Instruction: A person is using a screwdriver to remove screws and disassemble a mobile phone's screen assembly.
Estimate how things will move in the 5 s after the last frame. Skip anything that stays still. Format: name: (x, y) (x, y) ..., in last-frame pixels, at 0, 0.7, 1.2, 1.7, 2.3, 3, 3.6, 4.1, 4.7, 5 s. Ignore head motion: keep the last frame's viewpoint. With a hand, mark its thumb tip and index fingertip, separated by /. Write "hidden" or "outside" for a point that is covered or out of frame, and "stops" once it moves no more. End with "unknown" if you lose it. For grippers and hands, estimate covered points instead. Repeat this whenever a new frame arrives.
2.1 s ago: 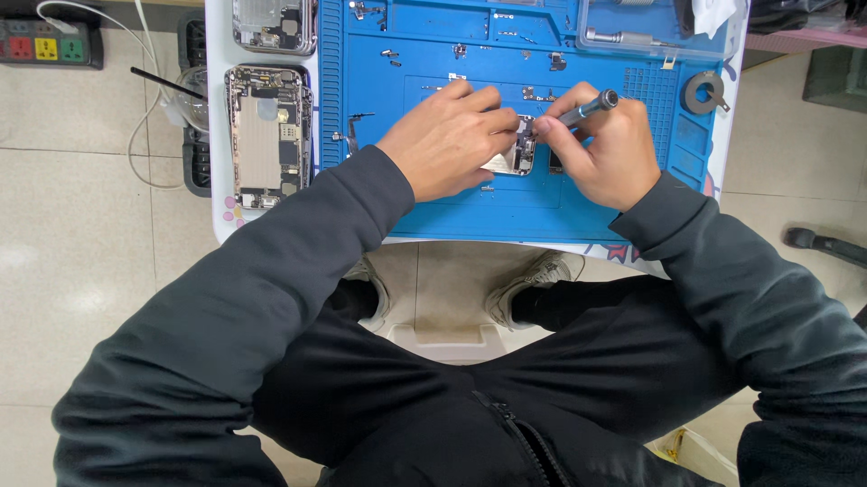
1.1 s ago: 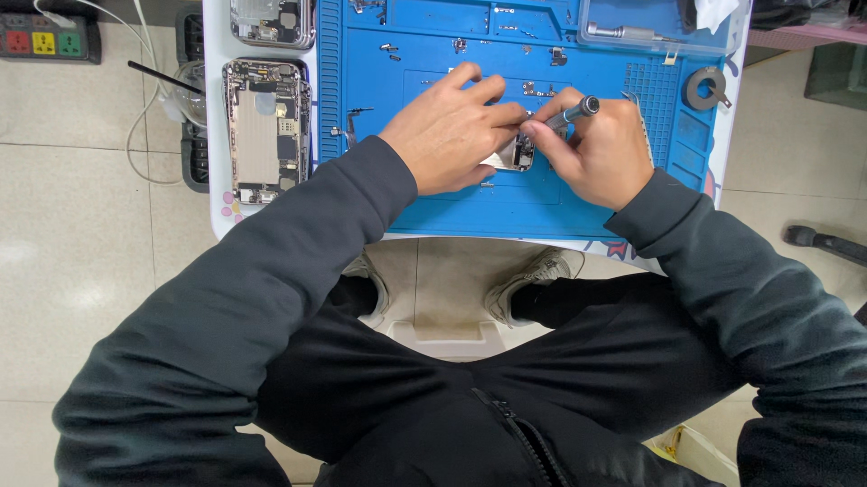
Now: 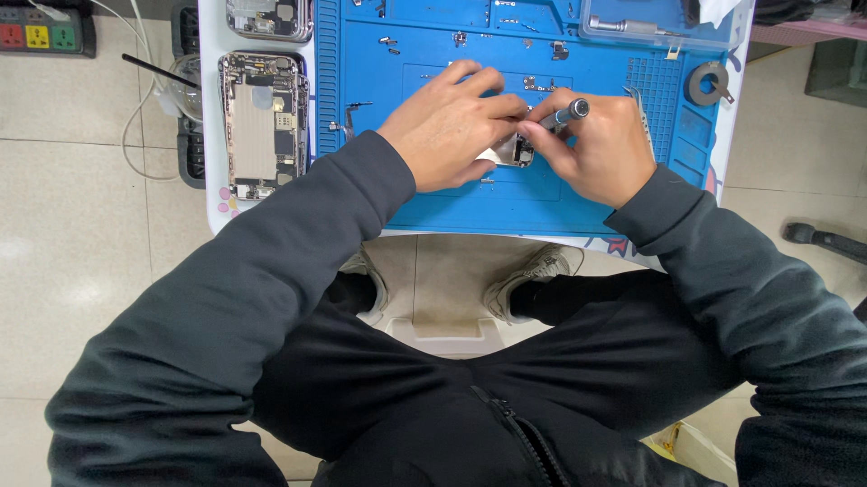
blue-gray precision screwdriver: (557, 119) (554, 107) hidden hidden hidden hidden hidden hidden (532, 116) (532, 115)
left hand: (494, 160)/(509, 130) (493, 169)/(501, 132) (495, 162)/(502, 127) (496, 159)/(505, 119) (495, 159)/(506, 124) (494, 158)/(496, 131) (492, 159)/(488, 137) (495, 149)/(491, 135) (495, 158)/(497, 127) (495, 157)/(486, 139)
right hand: (524, 126)/(535, 120) (519, 124)/(554, 77) (540, 105)/(530, 95) (532, 110)/(535, 100) (536, 107)/(549, 116) (536, 103)/(556, 120) (528, 108)/(558, 125) (523, 109)/(558, 123) (540, 102)/(533, 107) (532, 103)/(561, 134)

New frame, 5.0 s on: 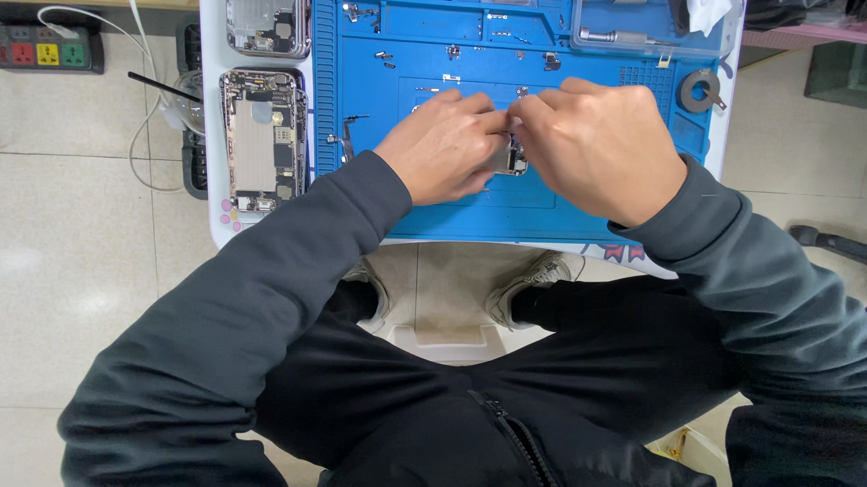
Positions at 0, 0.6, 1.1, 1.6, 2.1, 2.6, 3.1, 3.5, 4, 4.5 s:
blue-gray precision screwdriver: (528, 126) (527, 125) (527, 124) hidden hidden hidden hidden (557, 135) (607, 131) (622, 123)
left hand: (493, 167)/(484, 148) (494, 165)/(491, 145) (494, 167)/(489, 145) (493, 166)/(492, 144) (493, 166)/(490, 144) (498, 161)/(483, 150) (496, 156)/(479, 154) (498, 164)/(489, 152) (501, 164)/(507, 131) (495, 134)/(502, 124)
right hand: (528, 114)/(556, 144) (527, 117)/(530, 115) (524, 118)/(530, 112) (522, 121)/(566, 145) (520, 123)/(560, 148) (530, 118)/(562, 154) (527, 127)/(562, 147) (542, 133)/(539, 114) (596, 123)/(602, 103) (609, 115)/(616, 94)

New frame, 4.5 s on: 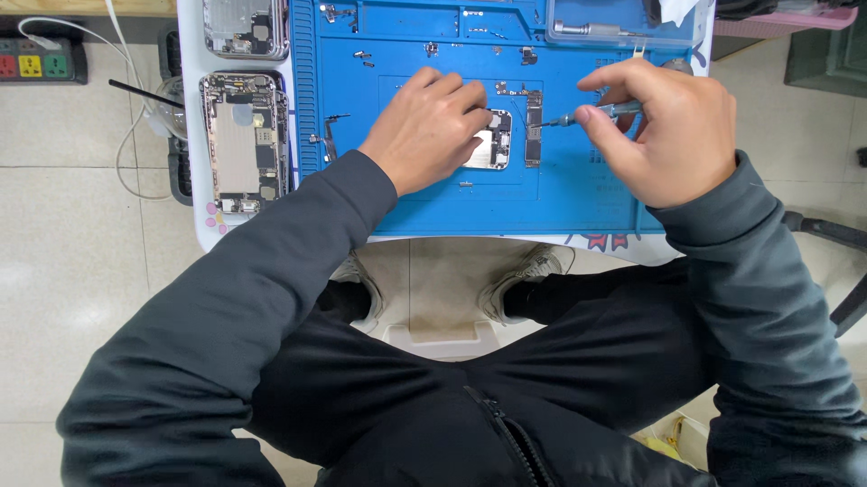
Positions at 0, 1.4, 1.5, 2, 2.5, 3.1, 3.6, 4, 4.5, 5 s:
blue-gray precision screwdriver: (593, 115) (604, 88) (609, 80) (526, 120) (544, 117) (565, 198) (549, 195) (558, 186) (575, 165) (576, 165)
small black phone speaker module: (500, 122) (501, 117) (503, 115) (502, 121) (513, 105) (525, 199) (516, 202) (514, 196) (511, 212) (516, 201)
left hand: (474, 131)/(480, 121) (467, 98)/(473, 119) (472, 101)/(478, 115) (471, 101)/(475, 118) (470, 105)/(466, 123) (469, 116)/(474, 122) (491, 153)/(482, 123) (502, 170)/(501, 163) (501, 208)/(510, 196) (503, 198)/(511, 182)
right hand: (581, 108)/(586, 87) (574, 87)/(592, 78) (588, 72)/(594, 68) (510, 126)/(518, 115) (551, 102)/(537, 101) (546, 203)/(544, 200) (535, 201)/(535, 197) (546, 192)/(539, 190) (556, 159)/(540, 171) (561, 143)/(551, 172)

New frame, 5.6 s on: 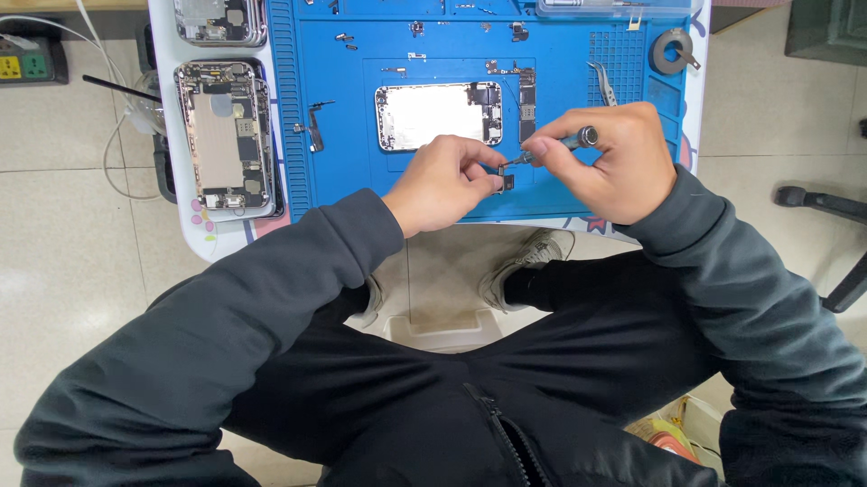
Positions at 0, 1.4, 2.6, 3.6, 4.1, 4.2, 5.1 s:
blue-gray precision screwdriver: (555, 147) (554, 154) (568, 135) (532, 192) (518, 205) (519, 203) (543, 172)
small black phone speaker module: (505, 181) (500, 183) (515, 149) (524, 178) stops
left hand: (492, 181)/(499, 164) (487, 184)/(493, 164) (510, 154)/(512, 142) (485, 184)/(487, 185) (483, 185)/(483, 186) stops
right hand: (541, 126)/(528, 149) (534, 145)/(526, 157) (527, 150)/(531, 149) (542, 194)/(555, 188) (530, 193)/(542, 195) (533, 189)/(544, 192) (536, 180)/(528, 153)

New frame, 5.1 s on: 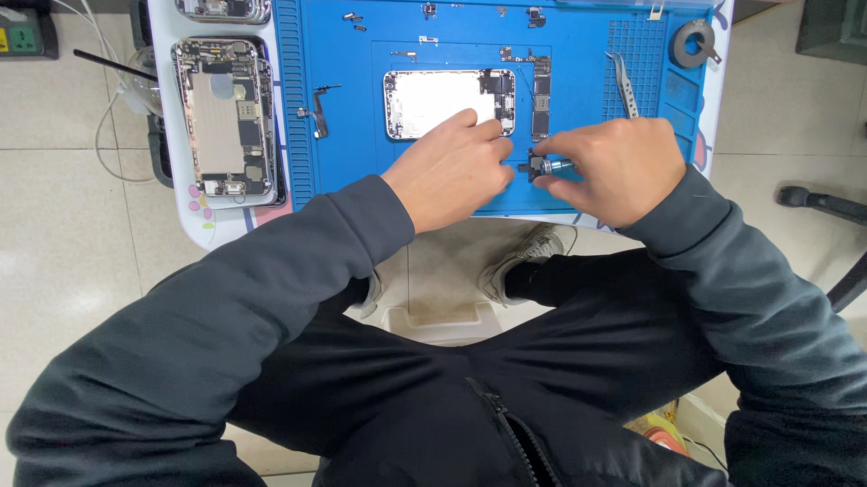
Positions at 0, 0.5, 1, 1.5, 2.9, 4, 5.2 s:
blue-gray precision screwdriver: (557, 165) (556, 165) (555, 163) (710, 50) (696, 109) stops
left hand: (493, 175)/(492, 175) (493, 165)/(492, 167) (461, 139)/(442, 157) (456, 132)/(442, 170) (487, 130)/(491, 138) (499, 97)/(499, 80) (476, 131)/(495, 106)
right hand: (549, 174)/(543, 145) (549, 178)/(541, 143) (537, 186)/(543, 145) (715, 20)/(670, 45) (668, 87)/(693, 68) (510, 101)/(515, 77) (503, 116)/(506, 98)

